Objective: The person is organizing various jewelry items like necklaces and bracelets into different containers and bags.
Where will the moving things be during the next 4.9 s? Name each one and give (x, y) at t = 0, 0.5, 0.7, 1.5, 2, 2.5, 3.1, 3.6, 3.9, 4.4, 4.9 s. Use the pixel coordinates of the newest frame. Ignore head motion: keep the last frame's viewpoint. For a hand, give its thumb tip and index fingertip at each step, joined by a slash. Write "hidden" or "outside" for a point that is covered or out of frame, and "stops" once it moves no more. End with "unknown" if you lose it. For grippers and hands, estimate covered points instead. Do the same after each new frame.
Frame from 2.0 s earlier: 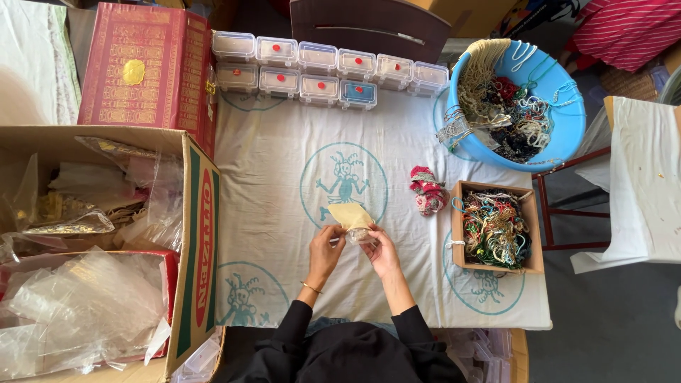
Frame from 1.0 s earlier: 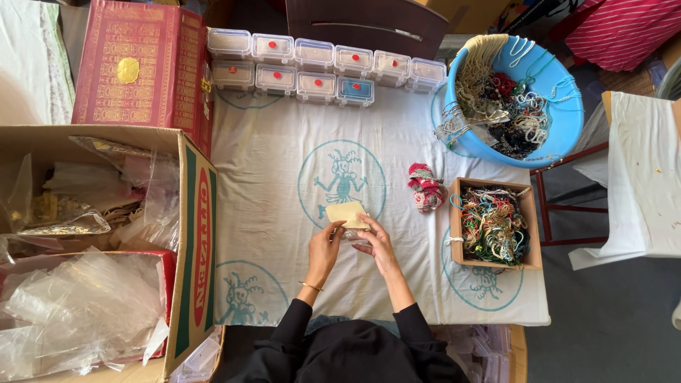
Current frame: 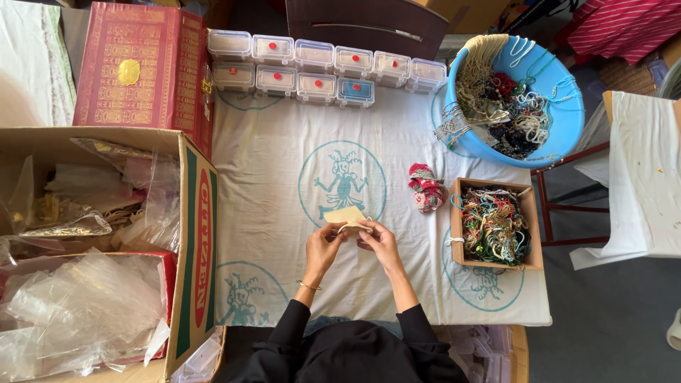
cream cloth drawstring pouch: (347, 218) (353, 221) (350, 219) (345, 219) (347, 226) (354, 238) (354, 230) (355, 231) (353, 231) (366, 218) (356, 244)
left hand: (345, 232)/(345, 223) (341, 230)/(344, 220) (343, 229)/(343, 223) (329, 236)/(330, 230) (329, 234)/(327, 229) (341, 230)/(344, 226) (350, 238)/(347, 239) (345, 232)/(351, 226) (329, 226)/(324, 209) (320, 221)/(319, 211) (347, 233)/(343, 228)
right hand: (361, 232)/(358, 220) (361, 232)/(359, 224) (356, 235)/(355, 221) (345, 240)/(344, 230) (346, 241)/(344, 233) (346, 249)/(357, 216) (362, 233)/(362, 223) (362, 237)/(359, 224) (353, 233)/(358, 226) (363, 224)/(367, 225) (352, 234)/(353, 225)

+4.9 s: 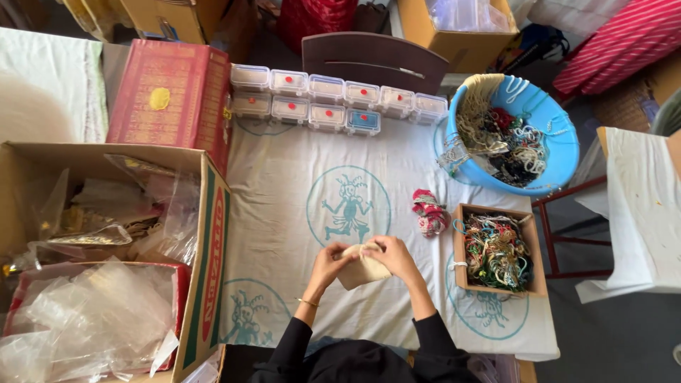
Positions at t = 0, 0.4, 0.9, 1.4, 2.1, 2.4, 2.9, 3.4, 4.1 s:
cream cloth drawstring pouch: (363, 266) (425, 235) (374, 263) (375, 266) (360, 245) (362, 251) (352, 249) (350, 264) (353, 264)
left hand: (355, 255)/(351, 250) (310, 235)/(310, 230) (347, 251)/(342, 235) (364, 265)/(362, 262) (348, 247)/(350, 248) (351, 250)/(348, 251) (343, 244)/(344, 249) (342, 254)/(345, 252) (358, 253)/(349, 251)
right hand: (359, 255)/(361, 247) (399, 223)/(402, 220) (373, 253)/(374, 249) (369, 246)/(369, 241) (362, 249)/(361, 241) (360, 253)/(358, 247) (366, 243)/(365, 233) (368, 256)/(368, 247) (358, 258)/(359, 251)

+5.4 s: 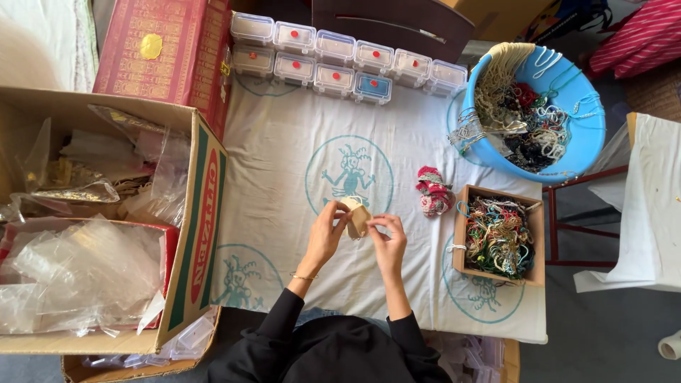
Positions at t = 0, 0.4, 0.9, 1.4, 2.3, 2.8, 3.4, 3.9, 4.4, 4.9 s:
cream cloth drawstring pouch: (355, 217) (362, 217) (354, 218) (362, 234) (355, 235) (350, 233) (351, 221) (376, 216) (345, 219) (336, 226)
left hand: (350, 214)/(346, 211) (369, 235)/(362, 231) (338, 208)/(340, 204) (350, 228)/(352, 220) (347, 225)/(347, 221) (346, 228)/(336, 214) (345, 216)/(316, 195) (355, 235)/(344, 203) (344, 223)/(349, 226) (342, 236)/(343, 230)
right hand: (368, 224)/(370, 221) (366, 229)/(362, 229) (366, 221)/(364, 209) (371, 231)/(372, 223) (356, 241)/(358, 230) (350, 239)/(355, 236) (359, 230)/(360, 228) (386, 222)/(385, 221) (395, 214)/(392, 208) (388, 333)/(393, 344)

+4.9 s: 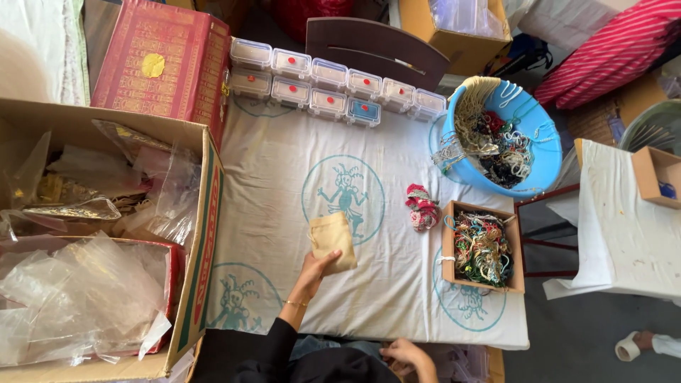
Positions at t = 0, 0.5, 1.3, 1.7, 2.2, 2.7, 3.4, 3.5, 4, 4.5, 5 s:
cream cloth drawstring pouch: (332, 243) (333, 248) (361, 237) (355, 238) (356, 239) (366, 239) (360, 244) (360, 245) (358, 249) stops
left hand: (339, 252)/(338, 247) (337, 255)/(337, 253) (359, 246)/(358, 245) (353, 244)/(352, 243) (352, 246)/(355, 242) (369, 260)/(364, 246) (356, 246)/(356, 248) (355, 245)/(356, 248) (354, 246)/(352, 245) (343, 250)/(349, 253) (363, 249)/(355, 229)
right hand: (379, 349)/(384, 361) (379, 350)/(386, 351) (374, 238)/(370, 241) (368, 245)/(364, 236) (368, 244)/(368, 241) (378, 244)/(378, 244) (371, 243)/(367, 241) (371, 242)/(368, 241) (371, 249)/(370, 241) (372, 252)/(368, 247) (370, 247)/(363, 245)

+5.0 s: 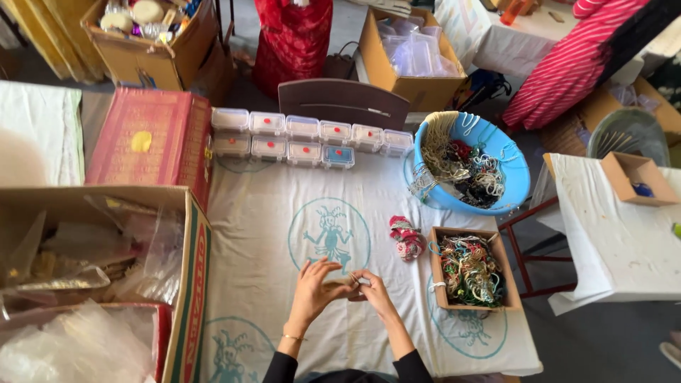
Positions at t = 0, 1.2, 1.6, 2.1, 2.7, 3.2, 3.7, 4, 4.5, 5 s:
cream cloth drawstring pouch: (343, 287) (342, 283) (336, 279) hidden hidden hidden (346, 288) (290, 256) hidden hidden
left hand: (345, 284)/(335, 265) (337, 282)/(333, 276) (328, 270)/(322, 264) (356, 275)/(350, 254) (348, 271)/(347, 255) (349, 276)/(346, 258) (341, 293)/(336, 282) (298, 257)/(282, 250) (299, 241)/(289, 223) (303, 243)/(287, 221)
right hand: (357, 284)/(350, 281) (353, 271)/(352, 273) (343, 272)/(351, 266) (329, 266)/(334, 251) (331, 264)/(330, 255) (327, 261)/(328, 256) (361, 288)/(365, 277) (363, 292)/(374, 278) (359, 280)/(369, 264) (358, 280)/(367, 265)

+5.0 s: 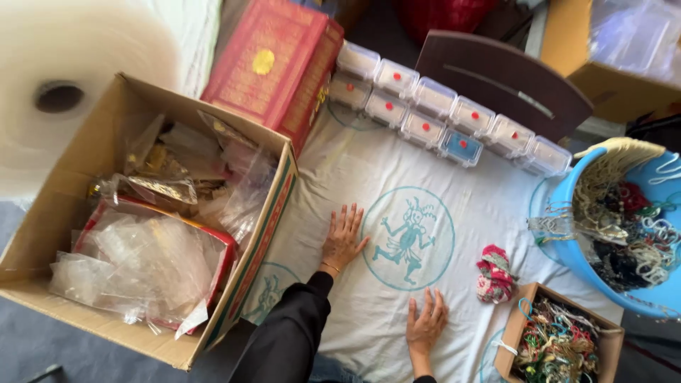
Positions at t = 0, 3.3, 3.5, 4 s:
crumpled red and white cloth: (495, 274) (408, 291) (429, 291) (454, 283)
left hand: (369, 235)/(361, 207) (388, 291)/(397, 268) (403, 290)/(412, 264) (426, 273)/(425, 251)
right hand: (413, 300)/(429, 288) outside outside outside

